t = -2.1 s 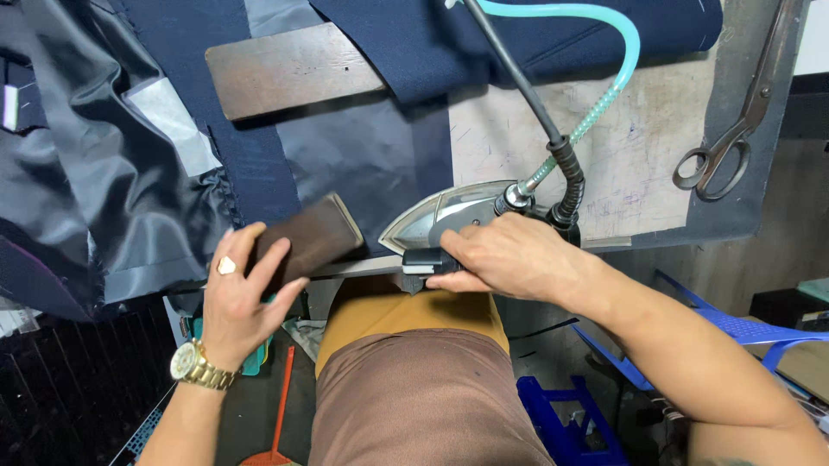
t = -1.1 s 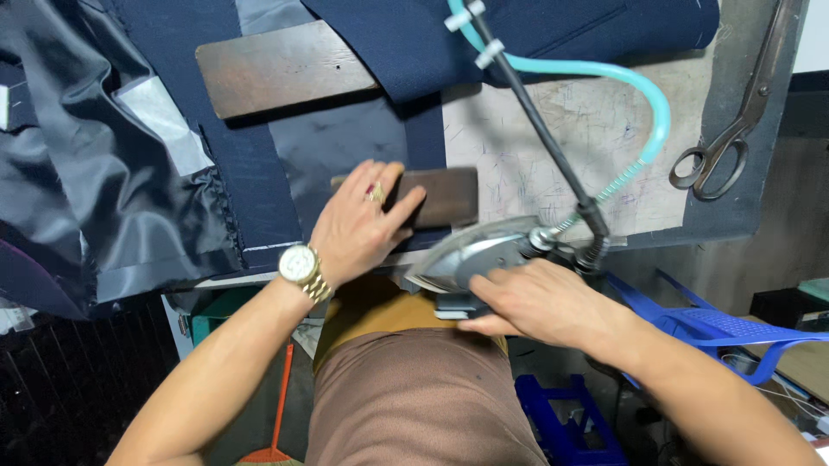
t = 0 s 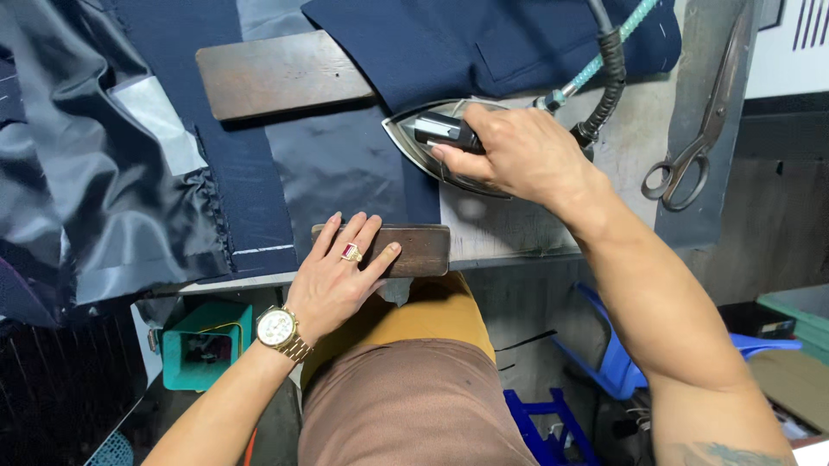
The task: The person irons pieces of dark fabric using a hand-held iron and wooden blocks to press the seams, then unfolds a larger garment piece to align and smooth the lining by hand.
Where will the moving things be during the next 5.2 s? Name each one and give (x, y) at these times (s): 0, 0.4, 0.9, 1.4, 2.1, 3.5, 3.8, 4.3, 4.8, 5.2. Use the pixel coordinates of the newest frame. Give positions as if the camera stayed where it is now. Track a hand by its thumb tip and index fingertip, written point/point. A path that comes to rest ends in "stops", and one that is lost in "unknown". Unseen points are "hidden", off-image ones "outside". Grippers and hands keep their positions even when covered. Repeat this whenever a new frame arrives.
steam iron with black handle: (469, 145) (447, 150) (464, 239) (464, 255) (534, 318) (559, 194) stops
dark brown wooden block: (382, 250) (384, 252) (332, 280) (423, 144) (427, 224) (425, 204) stops
wide glossy wooden block: (285, 76) (285, 76) (285, 76) (285, 76) (285, 76) (297, 80) (298, 73) outside stops
navy jacket with satin lining: (249, 158) (249, 158) (249, 158) (249, 158) (249, 158) (249, 158) (249, 158) (249, 158) (139, 108) (147, 111)
left hand: (383, 276)/(396, 246) (376, 278)/(393, 241) (324, 309)/(326, 273) (407, 179)/(421, 134) (423, 219)/(453, 220) (308, 140)/(300, 87) (295, 111)/(305, 50) outside outside (68, 260)/(43, 230)
right hand: (437, 153)/(479, 139) (410, 164)/(448, 153) (429, 293)/(463, 268) (437, 307)/(465, 283) (512, 354)/(535, 340) (584, 241)/(578, 217) (586, 245)/(588, 219) (486, 265)/(494, 252) (122, 277)/(106, 269) (299, 250)/(304, 229)

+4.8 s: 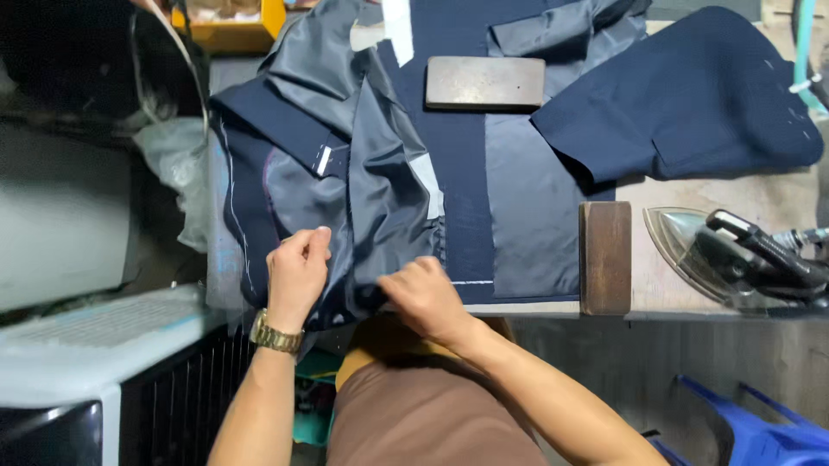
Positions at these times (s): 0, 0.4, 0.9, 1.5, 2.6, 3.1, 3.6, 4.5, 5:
wide glossy wooden block: (484, 84) (484, 84) (484, 84) (484, 84) (497, 53) (512, 37) (512, 37) (515, 47) (507, 41)
navy jacket with satin lining: (447, 168) (447, 171) (442, 169) (467, 139) (471, 129) (491, 113) (486, 129) (513, 117) (496, 115)
left hand: (324, 229)/(329, 244) (368, 268)/(365, 244) (371, 259)/(377, 249) (385, 211)/(341, 180) (437, 141)/(439, 128) (467, 98)/(489, 71) (463, 166)/(475, 152) (499, 73)/(523, 26) (487, 72)/(499, 22)
right hand: (399, 285)/(389, 278) (524, 279)/(534, 262) (425, 143)/(427, 121) (492, 145)/(501, 140) (473, 85)/(471, 46) (510, 132)/(522, 118) (531, 226)/(539, 210) (506, 167)/(507, 159) (469, 189)/(454, 174)

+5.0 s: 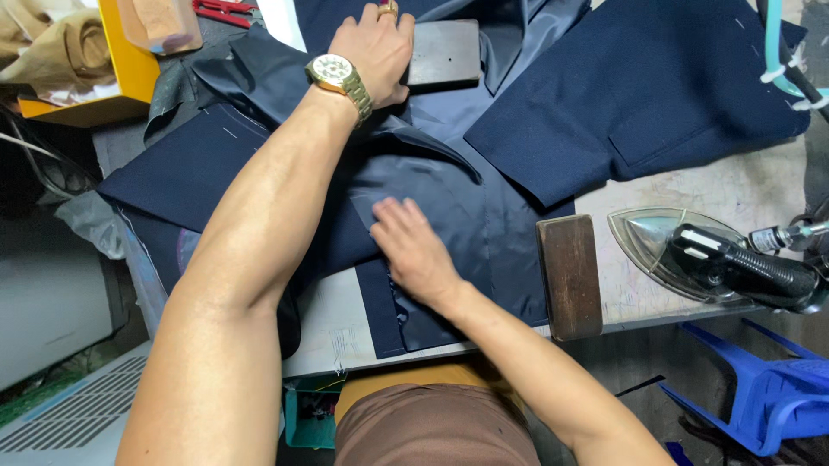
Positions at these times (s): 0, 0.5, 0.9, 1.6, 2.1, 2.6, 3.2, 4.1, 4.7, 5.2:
dark brown wooden block: (570, 277) (570, 277) (570, 277) (570, 277) (570, 277) (570, 277) (570, 277) (411, 310) (477, 321) (483, 327)
wide glossy wooden block: (417, 54) (418, 164) (446, 209) (443, 190) stops
navy jacket with satin lining: (402, 175) (406, 225) (406, 225) (365, 220) (364, 238) (369, 220) stops
left hand: (403, 94)/(402, 34) (389, 204)/(399, 121) (426, 237)/(452, 182) (390, 373)/(401, 357) (363, 328)/(368, 308) (390, 358)/(398, 340) (398, 374)/(402, 355) (399, 404)/(402, 383) (397, 396)/(395, 370) (392, 388)/(390, 369)
right hand: (403, 239)/(382, 227) (461, 216)/(463, 193) (473, 282)/(481, 265) (418, 338)/(415, 323) (386, 351)/(386, 341) (416, 372)/(414, 363) (497, 331)/(502, 324) (429, 335)/(401, 328) (520, 358)/(501, 344) (752, 316)/(767, 289)

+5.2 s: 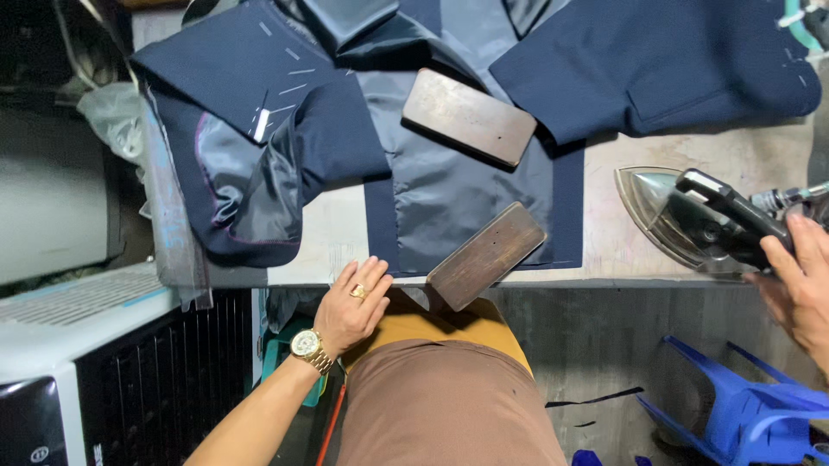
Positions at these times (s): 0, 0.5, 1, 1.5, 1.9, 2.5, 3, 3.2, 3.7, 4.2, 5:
steam iron with black handle: (706, 223) (704, 216) (445, 211) (388, 194) (378, 204) (404, 269) (460, 296) (515, 303) (388, 193) (386, 176) (404, 269)
dark brown wooden block: (486, 255) (486, 255) (486, 255) (486, 255) (496, 253) (328, 351) (394, 245) (385, 280) (388, 280) (383, 289) (379, 203)
left hand: (387, 294)/(389, 275) (404, 282)/(412, 259) (401, 298)/(405, 275) (395, 299)/(401, 275) (454, 298)/(459, 278) (340, 369)/(322, 340) (380, 263)/(386, 234) (374, 290)/(378, 269) (362, 286)/(381, 268) (353, 289)/(371, 272) (367, 216)/(366, 187)
right hand: (744, 269)/(763, 240) (710, 209)/(719, 186) (431, 234)/(458, 214) (354, 211)/(386, 192) (341, 229)/(374, 205) (369, 317)/(395, 283) (437, 350)/(468, 324) (499, 322)/(527, 313) (365, 223)/(402, 199) (369, 212)/(406, 186) (379, 325)/(406, 299)

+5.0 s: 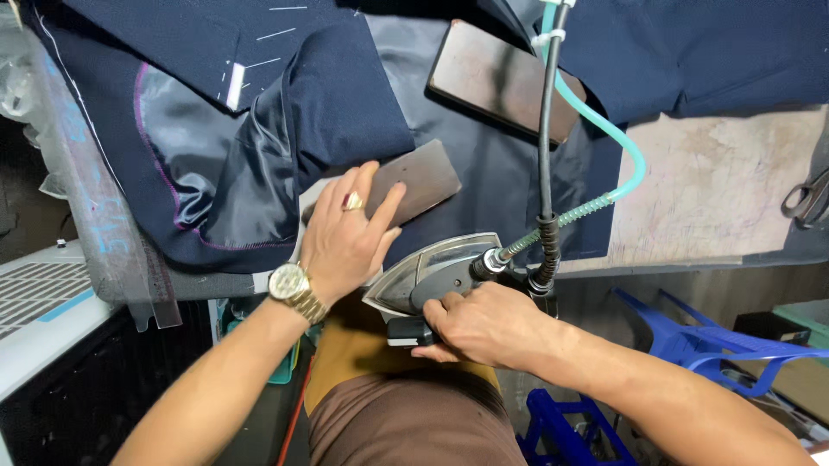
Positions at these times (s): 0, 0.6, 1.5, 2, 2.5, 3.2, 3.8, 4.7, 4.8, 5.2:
steam iron with black handle: (447, 287) (667, 295) (675, 267) (723, 228) (726, 210) (757, 190) stops
dark brown wooden block: (389, 192) (377, 271) (376, 272) (374, 267) (395, 216) (388, 211) (346, 246) (339, 258) stops
wide glossy wooden block: (505, 83) (505, 83) (505, 83) (505, 83) (505, 83) (505, 83) (505, 83) (646, 241) (662, 241) (669, 249)
navy jacket with satin lining: (414, 104) (414, 104) (414, 104) (414, 104) (414, 104) (414, 104) (414, 104) (455, 83) (472, 78) (466, 82)
left hand: (399, 224)/(400, 188) (377, 296)/(394, 275) (367, 300)/(393, 278) (401, 306)/(375, 270) (435, 230)/(406, 213) (438, 234)/(406, 212) (394, 259)/(390, 237) (466, 64)/(480, 57) (457, 22)/(466, 19) outside
right hand: (421, 353)/(446, 318) (690, 272)/(697, 310) (710, 228)/(718, 278) (749, 184)/(748, 222) (760, 166)/(758, 210) (745, 238)/(779, 212) (519, 233)/(524, 212) (619, 262)/(646, 254) (635, 260)/(656, 252) (550, 198)/(553, 184)

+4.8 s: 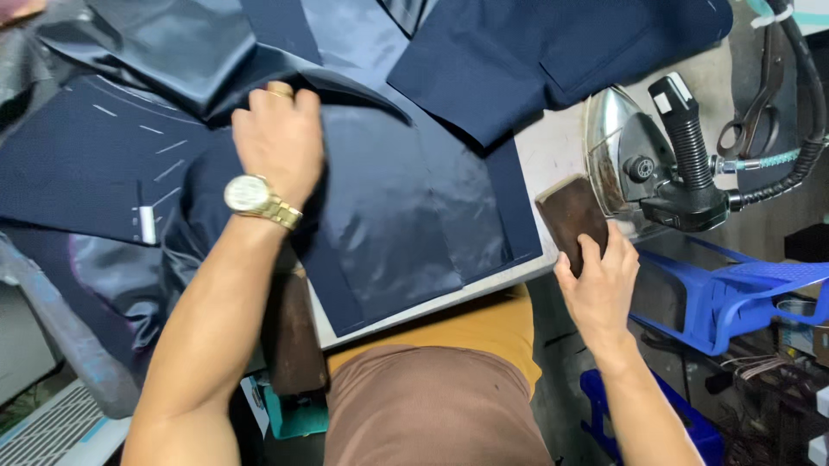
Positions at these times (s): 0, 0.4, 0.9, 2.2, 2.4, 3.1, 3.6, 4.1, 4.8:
dark brown wooden block: (294, 333) (294, 333) (294, 333) (294, 333) (294, 333) (294, 333) (305, 360) outside (280, 5)
navy jacket with satin lining: (343, 149) (342, 151) (318, 149) (292, 170) (292, 170) (292, 170) (292, 170) (302, 166) (286, 181)
left hand: (308, 112)/(313, 109) (311, 71)/(315, 63) (321, 171)/(324, 156) (434, 349)/(424, 357) (416, 356)/(402, 360) (331, 347)/(325, 344) (315, 378)/(274, 344) (213, 280)/(234, 263) (113, 323)/(85, 336)
right hand: (564, 254)/(579, 242) (450, 228)/(450, 214) (339, 274)/(339, 255) (384, 202)/(383, 197) (357, 217)/(350, 212) (334, 220)/(334, 207) (335, 350)/(277, 328) (297, 34)/outside (303, 297)/(292, 284)

